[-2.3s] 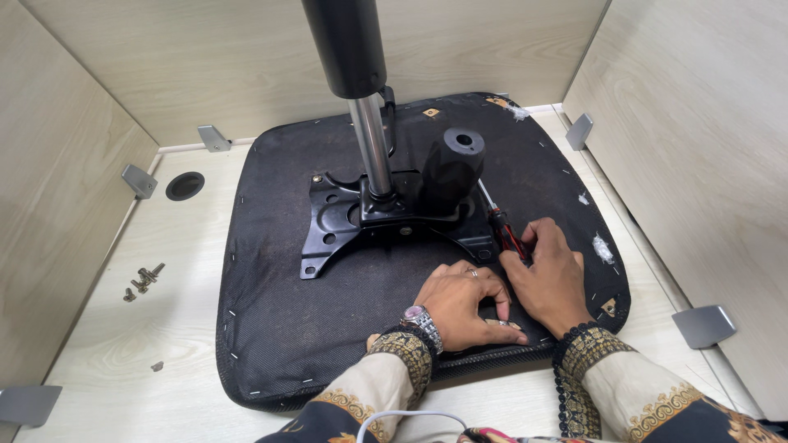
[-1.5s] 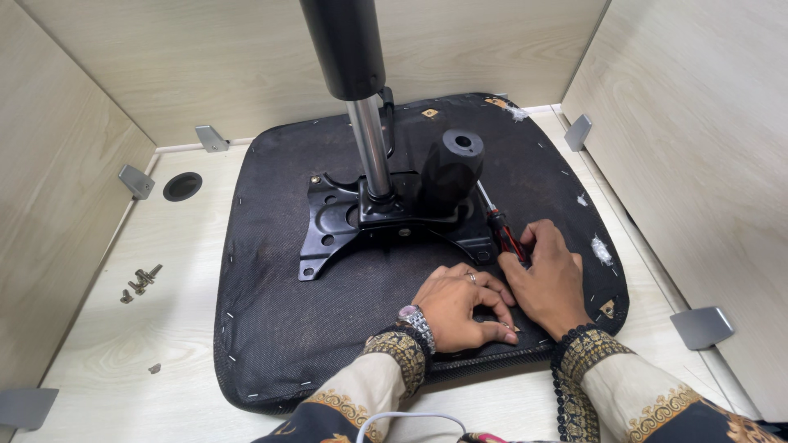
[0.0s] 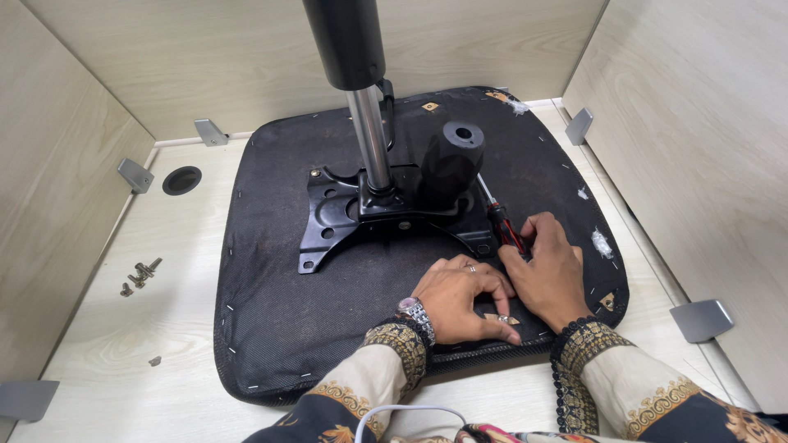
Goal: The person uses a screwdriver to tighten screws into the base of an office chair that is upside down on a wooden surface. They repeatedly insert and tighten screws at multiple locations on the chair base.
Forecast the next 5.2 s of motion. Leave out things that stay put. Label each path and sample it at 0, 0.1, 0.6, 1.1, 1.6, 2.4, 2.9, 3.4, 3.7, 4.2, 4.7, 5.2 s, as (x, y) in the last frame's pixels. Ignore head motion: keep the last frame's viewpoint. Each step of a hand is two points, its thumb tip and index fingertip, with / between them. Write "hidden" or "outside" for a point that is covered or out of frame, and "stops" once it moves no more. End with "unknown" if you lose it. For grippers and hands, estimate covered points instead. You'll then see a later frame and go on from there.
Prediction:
left hand: (513, 344)/(497, 319) (514, 347)/(513, 318) (515, 340)/(516, 322) (516, 330)/(511, 322) (517, 329)/(511, 319) (475, 266)/(472, 254) (470, 259)/(464, 246) (470, 259)/(465, 247) (470, 263)/(466, 250) stops
right hand: (505, 249)/(525, 235) (506, 248)/(526, 235) (506, 249)/(526, 235) (505, 249)/(525, 235) (505, 249)/(525, 235) (477, 319)/(489, 298) (480, 335)/(496, 320) (495, 335)/(496, 320) (494, 341)/(483, 313) (503, 341)/(488, 325) (492, 341)/(487, 313) (503, 340)/(485, 323)

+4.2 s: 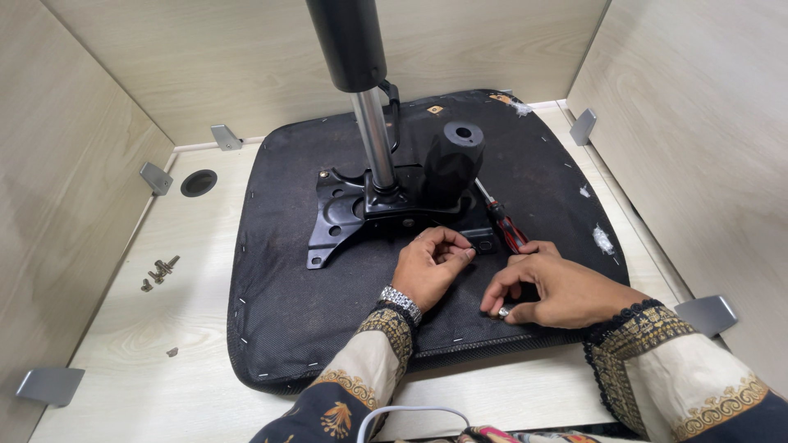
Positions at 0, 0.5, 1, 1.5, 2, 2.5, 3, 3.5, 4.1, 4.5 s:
right hand: (500, 327)/(486, 313) (489, 326)/(485, 301) (500, 326)/(484, 312) (499, 320)/(471, 301) (498, 337)/(468, 305) (506, 333)/(501, 314) (500, 329)/(496, 318) (507, 330)/(487, 320) (497, 342)/(481, 310) (499, 327)/(478, 313)

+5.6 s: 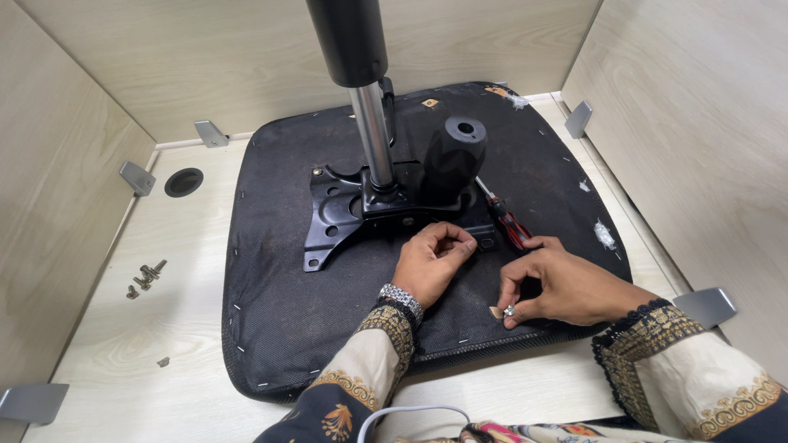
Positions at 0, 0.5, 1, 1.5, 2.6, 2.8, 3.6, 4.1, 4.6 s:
left hand: (472, 245)/(469, 243) (472, 245)/(470, 244) (473, 247)/(471, 245) (473, 249)/(471, 247) (516, 326)/(515, 308) (513, 326)/(499, 309) (514, 325)/(509, 309) (515, 325)/(507, 309) (518, 331)/(503, 309)
right hand: (499, 325)/(505, 314) (493, 336)/(495, 307) (502, 336)/(485, 313) (504, 326)/(497, 326) (500, 259)/(497, 257) stops

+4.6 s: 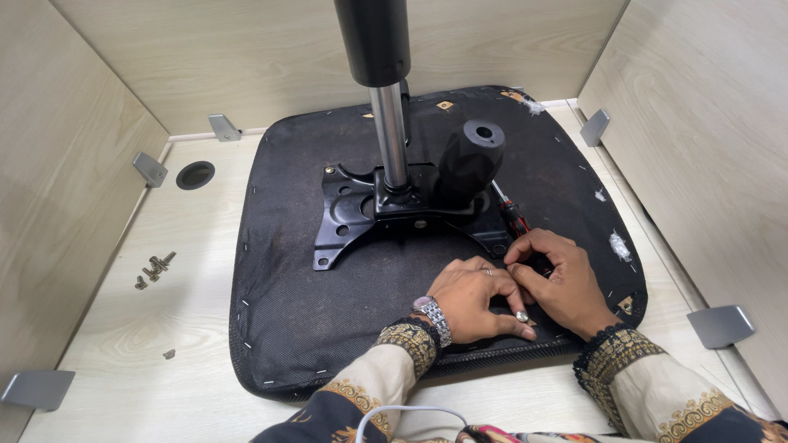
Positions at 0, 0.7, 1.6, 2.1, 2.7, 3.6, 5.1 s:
metal screw: (522, 316) (518, 297) (451, 271) (389, 270) (366, 279) (212, 268) (151, 265)
left hand: (531, 340)/(515, 316) (535, 323)/(506, 300) (447, 275)/(452, 264) (379, 274)/(386, 263) (360, 283)/(366, 273) (202, 273)/(212, 266) (146, 270)/(149, 268)
right hand: (514, 267)/(512, 263) (514, 265)/(512, 262) (459, 279)/(462, 264) (393, 275)/(395, 262) (370, 287)/(374, 274) (212, 273)/(224, 267) (143, 270)/(161, 265)

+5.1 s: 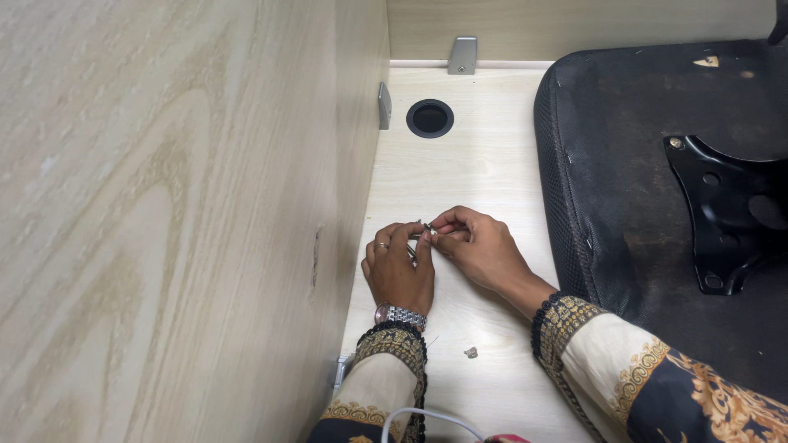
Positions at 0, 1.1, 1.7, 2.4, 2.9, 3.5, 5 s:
red and black screwdriver: outside outside outside outside (648, 225) outside outside
left hand: (426, 237)/(420, 231) (718, 230)/(711, 219) outside outside (623, 260)/(598, 223) (658, 197)/(632, 155) (687, 156)/(694, 145)
right hand: (434, 239)/(438, 231) outside outside outside (640, 253)/(643, 201) outside outside

